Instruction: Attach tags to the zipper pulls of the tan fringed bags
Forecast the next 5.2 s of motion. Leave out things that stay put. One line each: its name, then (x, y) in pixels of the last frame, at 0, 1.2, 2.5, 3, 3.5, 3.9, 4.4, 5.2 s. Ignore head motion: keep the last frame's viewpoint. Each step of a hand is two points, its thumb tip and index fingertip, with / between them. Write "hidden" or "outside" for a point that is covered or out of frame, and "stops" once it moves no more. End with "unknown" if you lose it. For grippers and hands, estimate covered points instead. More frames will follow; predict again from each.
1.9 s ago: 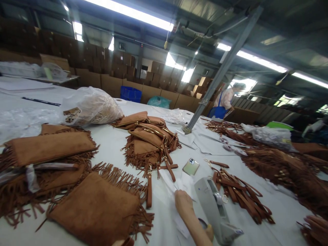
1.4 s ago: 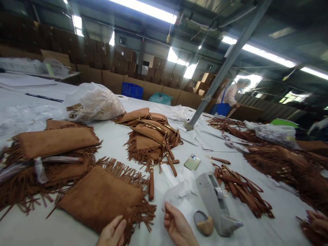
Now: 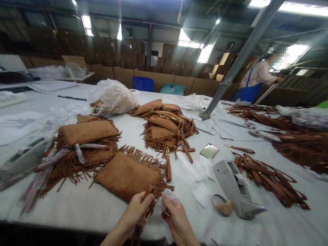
tan fringed bag with wrist strap: (130, 178) (130, 178) (130, 179) (131, 180) (131, 181) (128, 181) (125, 186) (127, 184)
long translucent strap sleeve: (169, 199) (171, 198) (165, 192) (172, 190) (178, 188) (142, 234) outside outside
left hand: (154, 192)/(151, 202) (153, 195)/(157, 201) (160, 202)/(158, 188) unknown

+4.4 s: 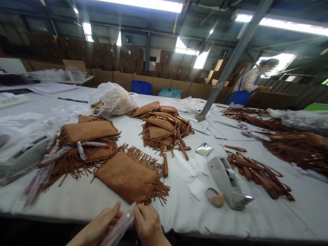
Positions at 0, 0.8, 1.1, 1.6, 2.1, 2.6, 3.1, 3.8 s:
tan fringed bag with wrist strap: (127, 178) (129, 176) (125, 176) (118, 176) stops
long translucent strap sleeve: (119, 229) (118, 235) outside outside outside outside outside hidden
left hand: (125, 199)/(127, 221) (130, 215)/(126, 232) (112, 215)/(108, 227) (109, 217)/(107, 230) (108, 214)/(109, 225) (103, 218)/(105, 234) (104, 222)/(106, 231) (105, 238)/(113, 230)
right hand: (138, 210)/(134, 211) (140, 203)/(139, 208) (126, 212)/(121, 206) (117, 214)/(110, 215) (112, 221)/(113, 234) (107, 217)/(109, 229) (105, 219)/(106, 227) (103, 217)/(109, 226)

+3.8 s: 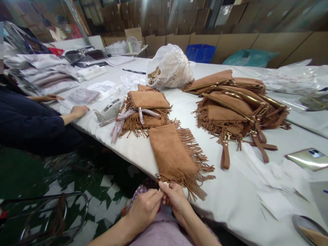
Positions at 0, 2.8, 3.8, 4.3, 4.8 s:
long translucent strap sleeve: hidden (162, 199) (158, 203) (156, 202) (164, 199)
left hand: (160, 197)/(166, 195) (173, 187)/(171, 193) (169, 183)/(169, 193) (168, 181)/(166, 189) (170, 183)/(170, 190)
right hand: (159, 181)/(162, 190) (217, 215)/(212, 219) (172, 182)/(173, 193) (170, 187)/(169, 192) (174, 187)/(176, 179)

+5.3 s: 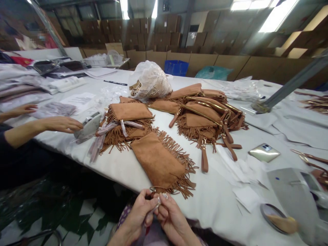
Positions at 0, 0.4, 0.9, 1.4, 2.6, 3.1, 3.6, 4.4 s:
long translucent strap sleeve: (150, 222) (154, 217) (162, 217) (167, 214) (180, 203) (182, 203) (183, 204) (178, 207)
small translucent zipper-pull sleeve: hidden hidden hidden hidden (249, 203) (249, 203) (232, 198) (204, 190)
left hand: (156, 196)/(152, 195) (155, 185)/(154, 190) (159, 192)/(159, 199) (175, 187)/(179, 178) (180, 190)/(179, 189) (184, 188)/(183, 189) (186, 188)/(185, 194) (185, 185)/(185, 191)
right hand: (160, 193)/(159, 196) (165, 181)/(166, 190) (175, 192)/(175, 180) (174, 186)/(170, 186) (285, 222)/(275, 218) (264, 205)/(264, 217) unknown

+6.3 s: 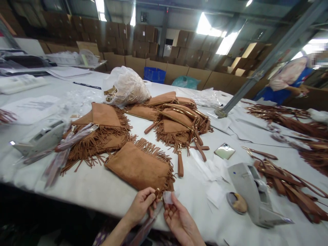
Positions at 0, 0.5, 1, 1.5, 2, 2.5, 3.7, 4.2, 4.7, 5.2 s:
tan fringed bag with wrist strap: (139, 167) (139, 167) (139, 168) (139, 167) (142, 166) (143, 164) (139, 223) (142, 215) (145, 214) (146, 214)
long translucent strap sleeve: (145, 228) (144, 229) (144, 228) (150, 222) (155, 219) (156, 218) hidden hidden (190, 221) (191, 222)
small translucent zipper-pull sleeve: (168, 197) (169, 192) (165, 191) (165, 194) (172, 190) (170, 188) (180, 209) (173, 184) (179, 191) (178, 191)
left hand: (156, 193)/(157, 199) (158, 194)/(158, 202) (159, 192)/(158, 203) (153, 201)/(158, 197) (159, 192)/(161, 192) (161, 191)/(163, 186) (175, 207)/(173, 211) (170, 189)/(172, 196) (169, 188)/(168, 196) (172, 201)/(174, 190)
right hand: (171, 193)/(171, 196) (169, 188)/(166, 190) (163, 191)/(163, 185) (162, 191)/(164, 181) (169, 189)/(172, 178) (165, 187)/(168, 178) (175, 206)/(175, 196) (174, 192)/(173, 201) (182, 180)/(181, 191) (180, 181)/(178, 184)

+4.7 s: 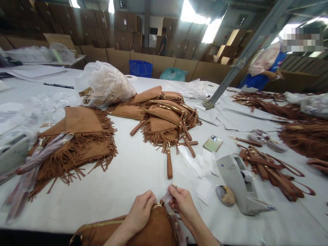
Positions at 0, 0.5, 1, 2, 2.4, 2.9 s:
left hand: (156, 194)/(155, 204) (159, 208)/(161, 195) (162, 202)/(162, 191) (159, 193)/(159, 199) (162, 197)/(161, 204) (161, 198)/(160, 206)
right hand: (169, 185)/(169, 195) (166, 187)/(165, 189) (163, 196)/(162, 185) (168, 184)/(169, 191) (169, 185)/(166, 187) (164, 195)/(164, 196)

